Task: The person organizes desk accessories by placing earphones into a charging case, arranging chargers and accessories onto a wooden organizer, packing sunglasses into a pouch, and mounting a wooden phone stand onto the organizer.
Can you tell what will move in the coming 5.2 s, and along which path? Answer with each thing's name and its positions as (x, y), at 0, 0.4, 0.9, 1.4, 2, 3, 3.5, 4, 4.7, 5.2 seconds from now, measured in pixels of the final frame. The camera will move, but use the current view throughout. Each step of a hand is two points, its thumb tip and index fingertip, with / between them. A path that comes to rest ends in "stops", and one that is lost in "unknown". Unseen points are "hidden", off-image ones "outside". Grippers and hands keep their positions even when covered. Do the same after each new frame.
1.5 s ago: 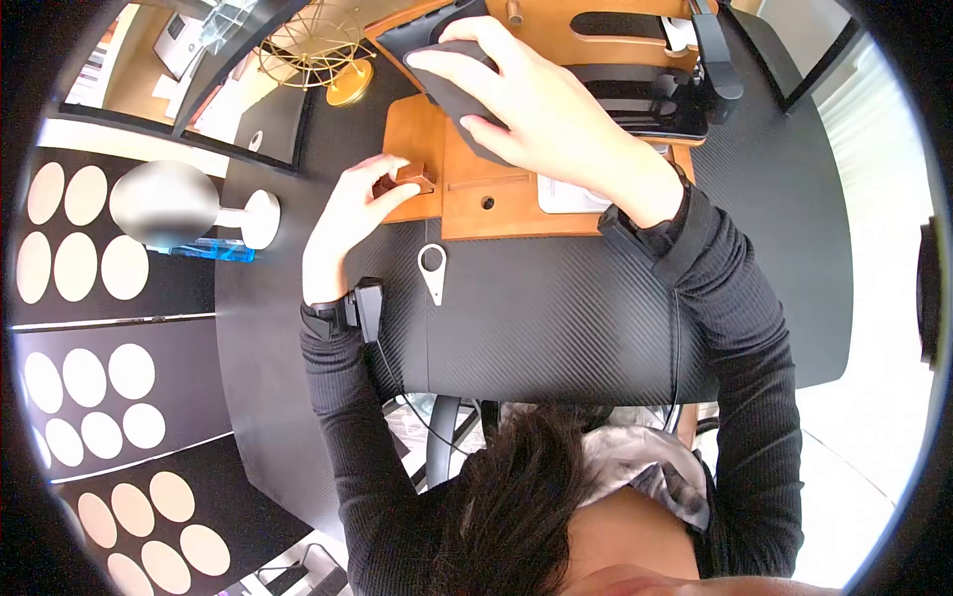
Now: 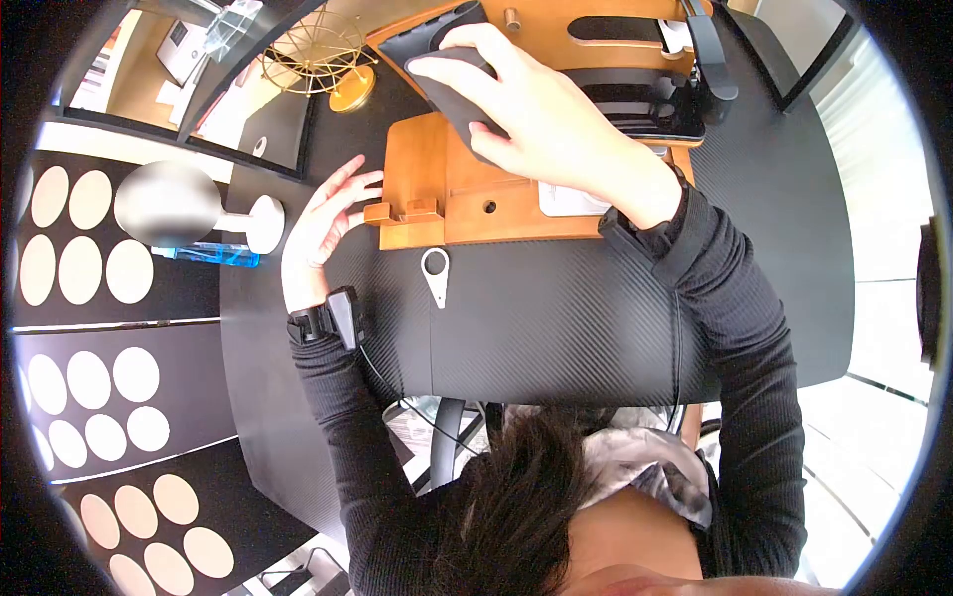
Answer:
wooden phone stand: (415, 179) (409, 176) (411, 176) (411, 177) (411, 175) (447, 135) (446, 134) (448, 136) (441, 126) (445, 125)
left hand: (358, 186)/(365, 162) (353, 196)/(372, 173) (369, 191)/(381, 167) (359, 186)/(379, 166) (360, 185)/(376, 160) (457, 214)/(431, 137) (468, 214)/(462, 165) (462, 219)/(458, 163) (460, 217)/(443, 187) (461, 216)/(460, 160)
right hand: (475, 116)/(424, 69) (473, 114)/(425, 70) (475, 115)/(426, 69) (476, 116)/(427, 70) (479, 115)/(428, 71) (496, 75)/(439, 12) (454, 304)/(447, 295) (480, 306)/(478, 296) (486, 204)/(493, 197) (493, 224)/(487, 217)

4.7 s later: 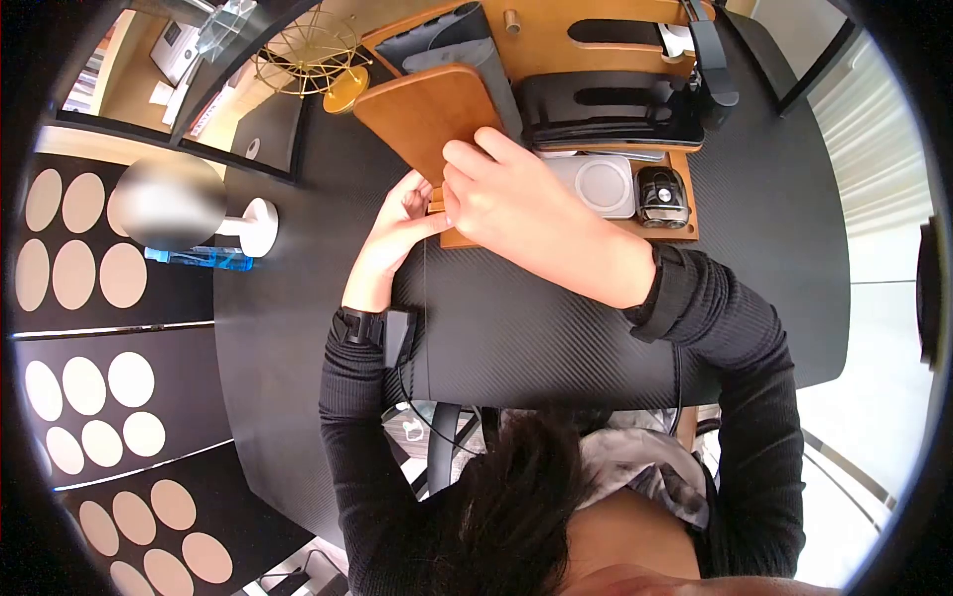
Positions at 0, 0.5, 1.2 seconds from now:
left hand: (455, 221)/(438, 191) (456, 220)/(455, 163) (465, 218)/(455, 163)
right hand: (482, 208)/(489, 201) (489, 230)/(483, 222) (499, 220)/(475, 206)

